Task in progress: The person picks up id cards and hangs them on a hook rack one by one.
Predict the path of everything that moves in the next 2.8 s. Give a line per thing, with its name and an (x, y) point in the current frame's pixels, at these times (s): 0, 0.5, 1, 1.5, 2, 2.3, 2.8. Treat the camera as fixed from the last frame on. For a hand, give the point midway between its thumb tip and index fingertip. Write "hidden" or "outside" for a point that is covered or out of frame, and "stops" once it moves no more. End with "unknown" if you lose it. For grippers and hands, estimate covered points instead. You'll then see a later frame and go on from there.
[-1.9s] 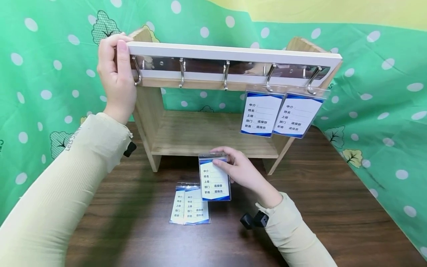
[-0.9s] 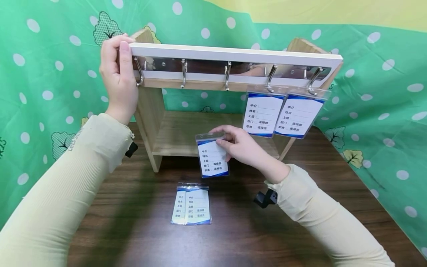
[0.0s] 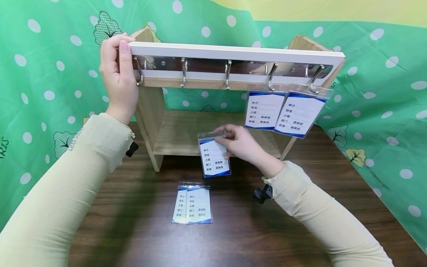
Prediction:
blue and white ID card: (214, 154) (214, 156) (215, 156) (209, 156) (201, 158) (204, 153) (210, 148)

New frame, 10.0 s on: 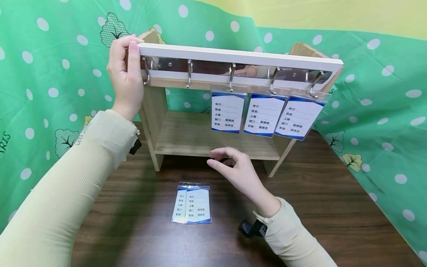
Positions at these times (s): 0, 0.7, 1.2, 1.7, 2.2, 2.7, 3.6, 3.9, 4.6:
blue and white ID card: (198, 204) (198, 204) (198, 204) (198, 204) (199, 204) (197, 202) (199, 160) (199, 157) (199, 151)
right hand: (216, 158) (210, 170) (204, 182) (206, 192) (207, 195) (206, 191) (205, 144) (204, 141) (205, 136)

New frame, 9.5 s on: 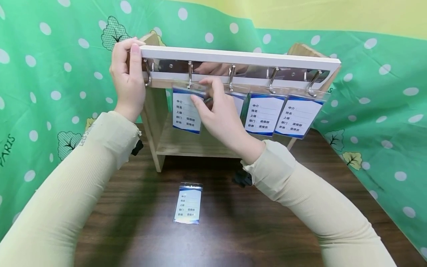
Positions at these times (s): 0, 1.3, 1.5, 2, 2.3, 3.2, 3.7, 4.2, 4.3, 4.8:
right hand: (202, 89) (228, 126) (226, 131) (220, 143) (216, 150) (206, 170) (204, 181) (203, 195) stops

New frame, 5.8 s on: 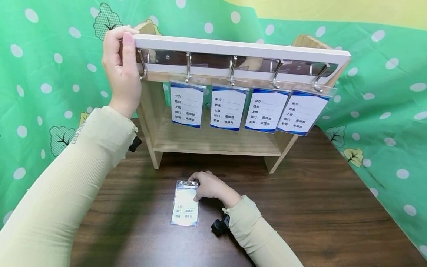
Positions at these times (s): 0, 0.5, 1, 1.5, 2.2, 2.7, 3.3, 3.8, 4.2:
blue and white ID card: (185, 203) (185, 206) (186, 205) (181, 188) (175, 170) (168, 151) (162, 125) (156, 107) (149, 102)
right hand: (197, 194) (194, 190) (192, 187) (192, 173) (183, 154) (176, 134) (168, 105) (159, 85) (153, 80)

